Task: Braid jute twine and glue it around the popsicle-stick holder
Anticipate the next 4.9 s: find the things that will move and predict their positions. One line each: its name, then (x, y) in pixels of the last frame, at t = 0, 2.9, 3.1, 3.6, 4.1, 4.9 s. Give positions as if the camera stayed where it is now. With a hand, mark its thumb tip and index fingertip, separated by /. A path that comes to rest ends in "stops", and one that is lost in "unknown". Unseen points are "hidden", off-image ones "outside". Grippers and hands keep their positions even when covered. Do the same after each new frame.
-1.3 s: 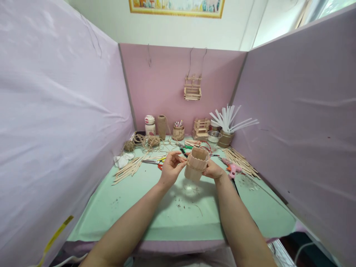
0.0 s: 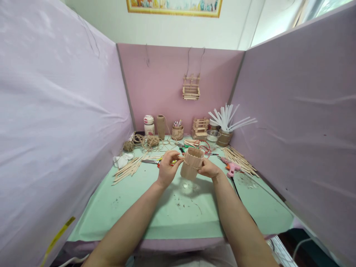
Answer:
popsicle-stick holder: (191, 164) (185, 167) stops
braided jute twine: (191, 165) hidden (184, 178) stops
red and yellow scissors: (155, 161) (155, 161) (155, 161) (155, 161) (149, 163) (184, 146)
right hand: (199, 172)/(186, 154) (196, 148)/(195, 151) (186, 148)/(186, 150) (164, 154)/(166, 153) (164, 165)/(165, 162) (185, 152)/(190, 148)

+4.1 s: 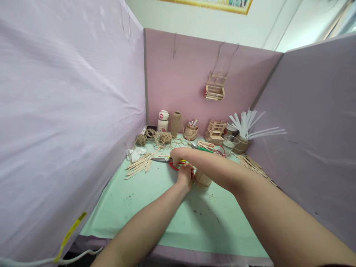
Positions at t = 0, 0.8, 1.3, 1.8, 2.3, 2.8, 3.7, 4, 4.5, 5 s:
popsicle-stick holder: (203, 179) (203, 179) (203, 179) (203, 179) (203, 179) (203, 179) (203, 179) (209, 168) (187, 158) (190, 159)
braided jute twine: (203, 182) (205, 181) (218, 177) (218, 178) (219, 179) (223, 182) (213, 203) (214, 204) (216, 200) (217, 208)
red and yellow scissors: (170, 161) (217, 149) (250, 202) (241, 200) (240, 201) (256, 196) (220, 170) (220, 171) (228, 173) (230, 175)
right hand: (180, 164)/(180, 161) (211, 155)/(215, 152) (249, 213)/(250, 203) (242, 211)/(244, 203) (240, 211)/(244, 207) (246, 195)/(251, 205) (214, 173)/(216, 172) (214, 173)/(216, 172) (218, 172)/(223, 172) (218, 173)/(222, 176)

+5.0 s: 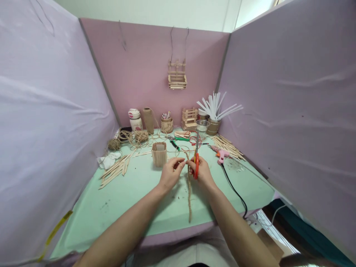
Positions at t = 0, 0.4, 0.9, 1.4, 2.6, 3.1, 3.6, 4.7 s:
braided jute twine: (189, 191) (183, 203) (173, 194) (173, 201) (171, 197) (174, 199) stops
red and yellow scissors: (197, 159) (192, 166) (200, 185) (199, 186) (190, 159) stops
left hand: (183, 162)/(184, 159) (182, 160)/(184, 160) (179, 157)/(181, 159) (187, 164)/(187, 169) (182, 161)/(183, 160) (183, 164)/(185, 163) (183, 164)/(184, 165) (186, 165)/(185, 167)
right hand: (187, 160)/(192, 161) (181, 167)/(187, 169) (195, 190)/(204, 197) (194, 188)/(203, 196) (193, 160)/(193, 158) (187, 162)/(186, 161) stops

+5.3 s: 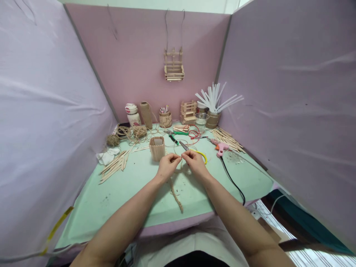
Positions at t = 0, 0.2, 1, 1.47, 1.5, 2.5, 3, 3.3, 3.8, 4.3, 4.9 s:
braided jute twine: (174, 191) (174, 192) (173, 191) (174, 192) (174, 191) (175, 192) (175, 191) (177, 186) (157, 150) (156, 143) (155, 142)
red and yellow scissors: (188, 151) (188, 151) (192, 154) (191, 162) (190, 163) (191, 167) (191, 144) (189, 148) stops
left hand: (182, 157)/(181, 160) (182, 156)/(182, 158) (177, 153)/(178, 156) (175, 151)/(175, 155) (175, 151)/(175, 155) (180, 155)/(180, 157) (178, 152)/(178, 156) (172, 148)/(173, 151) (144, 137)/(145, 138) (147, 138)/(148, 137) (130, 136)/(133, 135)
right hand: (182, 154)/(183, 157) (186, 150)/(183, 155) (199, 158)/(199, 157) (191, 173)/(193, 164) (191, 173)/(193, 165) (191, 174)/(194, 176) (193, 145)/(195, 145) (182, 145)/(181, 147) (162, 157)/(163, 161) (164, 146)/(164, 150) (173, 144)/(174, 147)

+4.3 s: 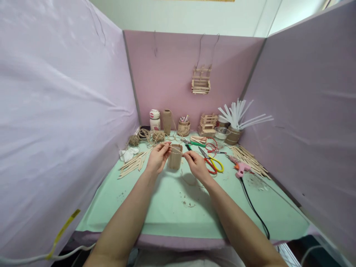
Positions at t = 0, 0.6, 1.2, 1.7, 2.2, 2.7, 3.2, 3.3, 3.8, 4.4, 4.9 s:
popsicle-stick holder: (175, 157) (175, 157) (175, 157) (175, 157) (175, 157) (175, 157) (176, 163) (177, 163) (176, 166) (177, 163) (178, 163)
braided jute twine: (176, 150) (176, 148) (177, 147) (176, 156) (175, 155) (175, 156) (176, 157) (177, 157) (177, 156) (178, 162) (178, 162)
left hand: (169, 143)/(170, 142) (154, 139)/(156, 139) (150, 140)/(153, 142) (160, 144)/(160, 148) (158, 142)/(160, 147) (165, 140)/(167, 145) (170, 142)/(171, 148) (171, 143)/(171, 150) (174, 147)/(174, 151) (173, 146)/(174, 148) (161, 144)/(160, 145)
right hand: (184, 154)/(183, 158) (192, 154)/(192, 157) (204, 147)/(201, 149) (198, 150)/(197, 153) (194, 146)/(194, 151) (187, 144)/(187, 149) (184, 144)/(183, 149) (183, 145)/(183, 150) (179, 148)/(179, 149) (186, 144)/(184, 147) (197, 147)/(197, 151)

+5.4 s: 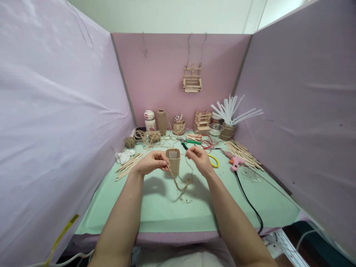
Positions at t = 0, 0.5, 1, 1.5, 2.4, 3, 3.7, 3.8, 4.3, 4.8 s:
popsicle-stick holder: (173, 162) (173, 162) (172, 159) (171, 157) (179, 155) (180, 154) (178, 147) (172, 138) (173, 147) (178, 156)
braided jute twine: (177, 186) (189, 168) (188, 160) (186, 168) (193, 168) stops
pink hot glue gun: (235, 161) (235, 161) (235, 161) (235, 161) (234, 157) (228, 151) (216, 154) (215, 155) (212, 151) (209, 158)
left hand: (168, 163)/(166, 163) (165, 160)/(165, 143) (172, 160)/(172, 150) (170, 155)/(171, 147) (180, 165)/(178, 146) (181, 165)/(177, 145) (177, 150)/(182, 145) (175, 146)/(178, 138) (166, 142)/(177, 146) (180, 153)/(177, 147)
right hand: (187, 153)/(187, 155) (197, 146)/(196, 148) (189, 159)/(192, 162) (189, 159)/(190, 157) (233, 161)/(233, 164) (222, 154)/(223, 153) (209, 159)/(209, 160) (208, 158)/(210, 164) (204, 155)/(208, 168) (203, 162)/(200, 165)

